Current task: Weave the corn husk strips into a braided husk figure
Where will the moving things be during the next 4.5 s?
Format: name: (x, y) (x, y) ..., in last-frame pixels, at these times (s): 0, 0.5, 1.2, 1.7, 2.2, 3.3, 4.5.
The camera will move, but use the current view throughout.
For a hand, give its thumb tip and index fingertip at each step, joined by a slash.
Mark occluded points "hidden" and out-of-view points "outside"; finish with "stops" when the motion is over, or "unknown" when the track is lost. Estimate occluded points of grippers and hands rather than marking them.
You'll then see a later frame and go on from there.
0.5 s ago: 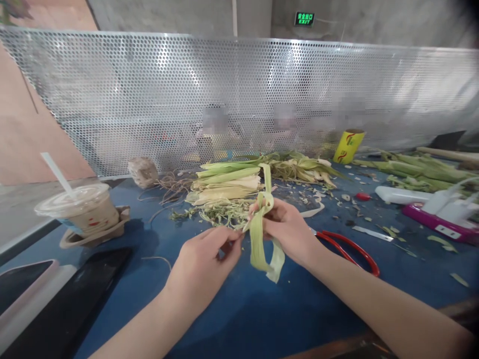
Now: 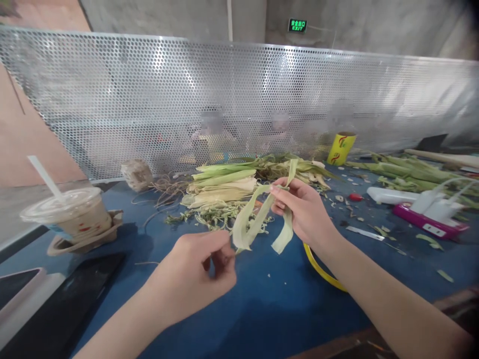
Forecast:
pale green woven corn husk strips: (271, 198) (242, 238) (237, 244) (239, 245) (239, 241) (240, 235) (227, 234)
left hand: (223, 266)/(221, 276) (237, 245)/(237, 242) (234, 254)/(235, 240) (236, 252)/(235, 226) (236, 252)/(229, 219) (230, 260)/(238, 223) (233, 231)/(229, 232)
right hand: (271, 189)/(277, 190) (238, 241)/(240, 238) (238, 231)/(224, 241) (236, 259)/(234, 245) (237, 250)/(240, 238) (242, 230)/(232, 232) (244, 236)/(244, 239)

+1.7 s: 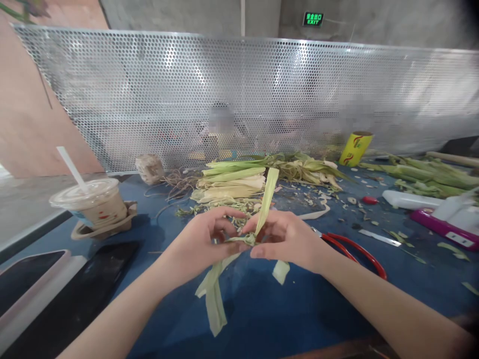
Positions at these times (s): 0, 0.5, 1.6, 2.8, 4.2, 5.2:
pale green woven corn husk strips: (249, 239) (250, 236) (251, 229) (238, 228) (247, 238) (243, 231)
left hand: (247, 245)/(246, 220) (247, 246)/(239, 213) (241, 253)/(249, 218) (244, 225)/(240, 226) (255, 247)/(240, 204) (254, 236)/(255, 237)
right hand: (248, 252)/(245, 239) (248, 244)/(251, 232) (254, 225)/(243, 226) (254, 230)/(254, 234) (250, 241)/(253, 238) (253, 234)/(249, 222)

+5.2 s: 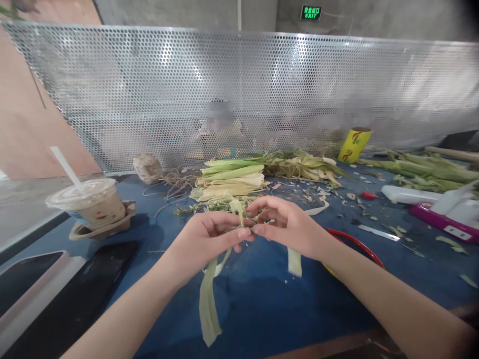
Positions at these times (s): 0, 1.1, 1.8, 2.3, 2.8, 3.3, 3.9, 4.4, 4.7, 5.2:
pale green woven corn husk strips: (242, 228) (253, 226) (253, 228) (254, 230) (253, 228) (255, 226) (261, 223) (262, 219) (256, 221) (252, 225)
left hand: (253, 233)/(254, 235) (244, 233)/(233, 196) (250, 236)/(246, 235) (255, 241)/(245, 255) (244, 228)/(234, 229) (240, 230)/(243, 231) (249, 237)/(261, 258) (249, 241)/(252, 244) (257, 237)/(247, 224) (252, 241)/(246, 222)
right hand: (252, 231)/(248, 220) (257, 227)/(262, 231) (252, 229)/(258, 228) (250, 223)/(259, 229) (250, 228)/(257, 237) (251, 227)/(265, 238) (259, 215)/(268, 230) (264, 207)/(255, 218) (258, 218)/(252, 221) (254, 219)/(254, 224)

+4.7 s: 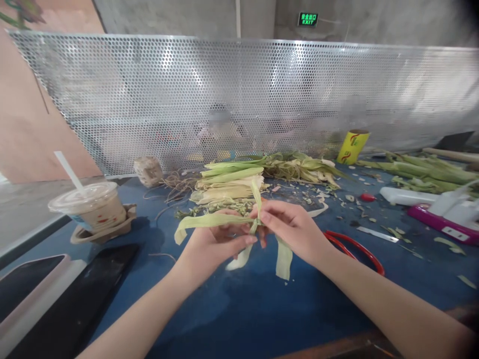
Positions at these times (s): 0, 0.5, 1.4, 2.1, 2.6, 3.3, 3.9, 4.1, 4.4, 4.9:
pale green woven corn husk strips: (255, 223) (252, 227) (253, 238) (244, 230) (242, 233) (247, 226) (246, 227) (241, 222) (242, 227) (248, 230)
left hand: (256, 239)/(246, 226) (252, 243)/(245, 224) (259, 240)/(261, 249) (245, 229)/(244, 241) (243, 228)/(245, 242) (249, 228)/(248, 230) (251, 235)/(249, 234) (241, 226)/(241, 225) (240, 229)/(241, 228) (253, 238)/(251, 251)
right hand: (257, 220)/(251, 223) (253, 221)/(253, 226) (255, 225)/(261, 233) (255, 224)/(257, 235) (252, 244)/(245, 249) (247, 222)/(253, 227) (254, 230)/(257, 228) (258, 236)/(248, 222) (256, 234)/(246, 229) (261, 229)/(256, 213)

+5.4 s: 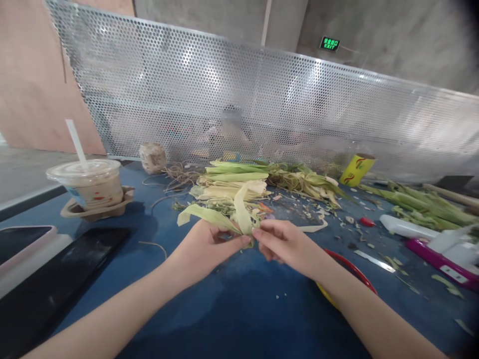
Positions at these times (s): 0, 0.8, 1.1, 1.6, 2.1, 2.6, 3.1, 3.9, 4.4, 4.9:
pale green woven corn husk strips: (250, 232) (250, 238) (255, 250) (256, 251) (249, 238) (246, 239) (243, 238) (244, 235) (243, 237) (242, 233)
left hand: (253, 240)/(255, 241) (257, 241)/(242, 275) (265, 263)/(256, 289) (259, 254)/(252, 277) (249, 236)/(242, 264) (247, 241)/(234, 261) (242, 240)/(232, 260) (242, 239)/(238, 258) (244, 240)/(232, 260) (243, 235)/(231, 258)
right hand: (253, 229)/(262, 247) (261, 231)/(247, 229) (248, 241)/(248, 241) (278, 243)/(254, 233) (260, 250)/(254, 258) (254, 255)/(251, 266) (256, 254)/(247, 260) (258, 248)/(253, 260) (259, 251)/(258, 269) (250, 253)/(243, 253)

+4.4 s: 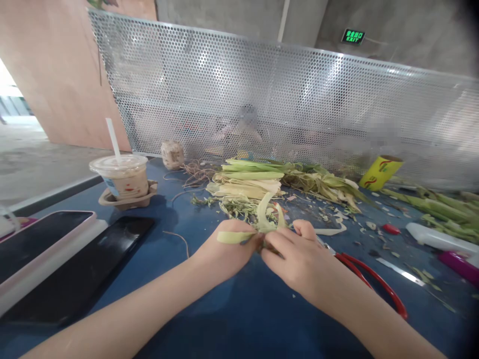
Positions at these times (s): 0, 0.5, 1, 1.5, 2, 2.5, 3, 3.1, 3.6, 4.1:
pale green woven corn husk strips: (261, 232) (262, 228) (258, 224) (261, 226) (263, 227) (259, 219) (262, 219) (262, 220) (260, 217) (263, 220)
left hand: (262, 235)/(251, 254) (262, 230)/(251, 252) (264, 224)/(265, 235) (266, 232)/(273, 242) (263, 224)/(269, 230) (259, 223)/(269, 226) (264, 223)/(274, 230) (263, 224)/(274, 229) (257, 215)/(261, 232) (259, 226)/(257, 248)
right hand: (278, 247)/(276, 265) (269, 248)/(262, 248) (277, 248)/(255, 239) (273, 258)/(253, 233) (279, 255)/(264, 236) (287, 252)/(264, 233) (286, 255)/(270, 264) (287, 253)/(271, 259) (285, 232)/(284, 227) (280, 236)/(277, 244)

